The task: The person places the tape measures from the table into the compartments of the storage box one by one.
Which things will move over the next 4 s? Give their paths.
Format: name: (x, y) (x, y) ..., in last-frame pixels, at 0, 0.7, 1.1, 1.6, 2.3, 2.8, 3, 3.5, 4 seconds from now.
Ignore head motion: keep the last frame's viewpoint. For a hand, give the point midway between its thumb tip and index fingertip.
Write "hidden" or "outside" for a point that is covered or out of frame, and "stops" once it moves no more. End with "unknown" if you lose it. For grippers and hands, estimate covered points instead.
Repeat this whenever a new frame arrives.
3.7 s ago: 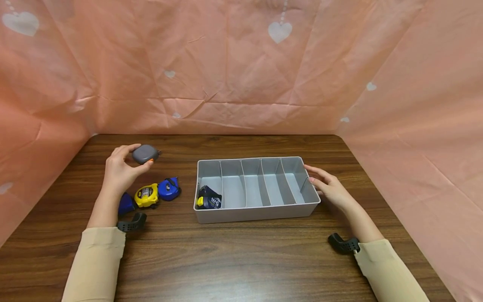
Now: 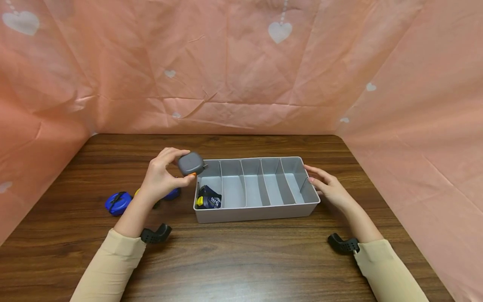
gray tape measure: (191, 164) (200, 169) (208, 175) (214, 180) (223, 187) (227, 192) (228, 193) stops
left hand: (197, 165) (207, 171) (214, 176) (221, 182) (229, 189) (233, 192) stops

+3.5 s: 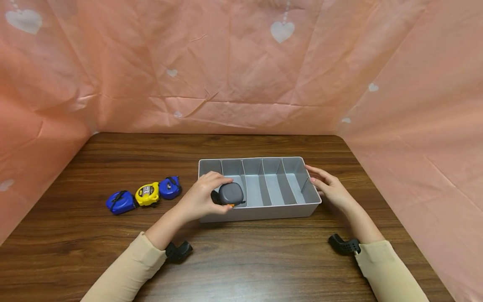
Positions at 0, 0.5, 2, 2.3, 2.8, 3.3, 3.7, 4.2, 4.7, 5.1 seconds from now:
gray tape measure: (231, 194) (231, 195) (236, 201) stops

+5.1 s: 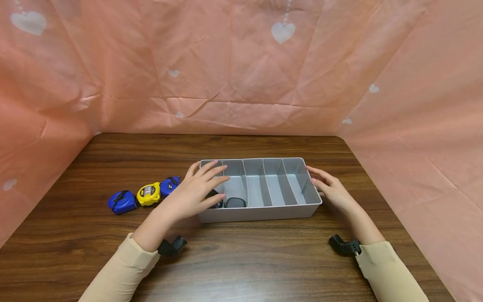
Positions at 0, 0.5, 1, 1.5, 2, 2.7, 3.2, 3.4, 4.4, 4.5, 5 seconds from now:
left hand: (232, 187) (224, 180) (216, 176) (200, 175) (186, 177) (166, 184) (158, 187) (151, 189) (135, 196) (134, 197) (130, 199)

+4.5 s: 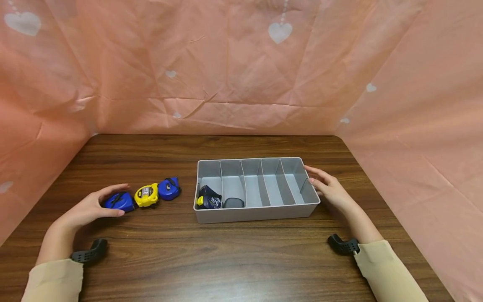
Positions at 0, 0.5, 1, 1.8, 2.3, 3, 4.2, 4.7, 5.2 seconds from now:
blue tape measure with black strap: (119, 202) (119, 202) (119, 202) (119, 204) (119, 203) (118, 203) (115, 198) (114, 195) (111, 192)
left hand: (132, 198) (128, 200) (127, 201) (126, 201) (125, 200) (123, 199) (121, 194) (120, 192) (118, 189)

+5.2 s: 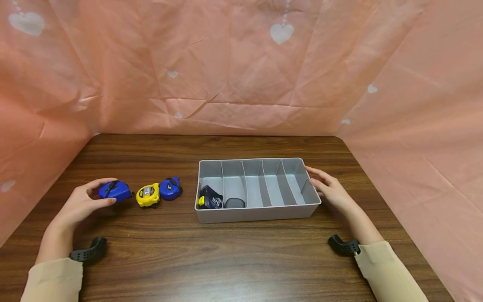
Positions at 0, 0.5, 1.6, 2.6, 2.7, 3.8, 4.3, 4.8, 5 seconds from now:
blue tape measure with black strap: (115, 190) (117, 189) (131, 185) (141, 182) (142, 182) (156, 169) (162, 162) (167, 160) (172, 158)
left hand: (120, 189) (124, 188) (138, 184) (148, 181) (149, 180) (162, 169) (169, 162) (174, 159) (178, 157)

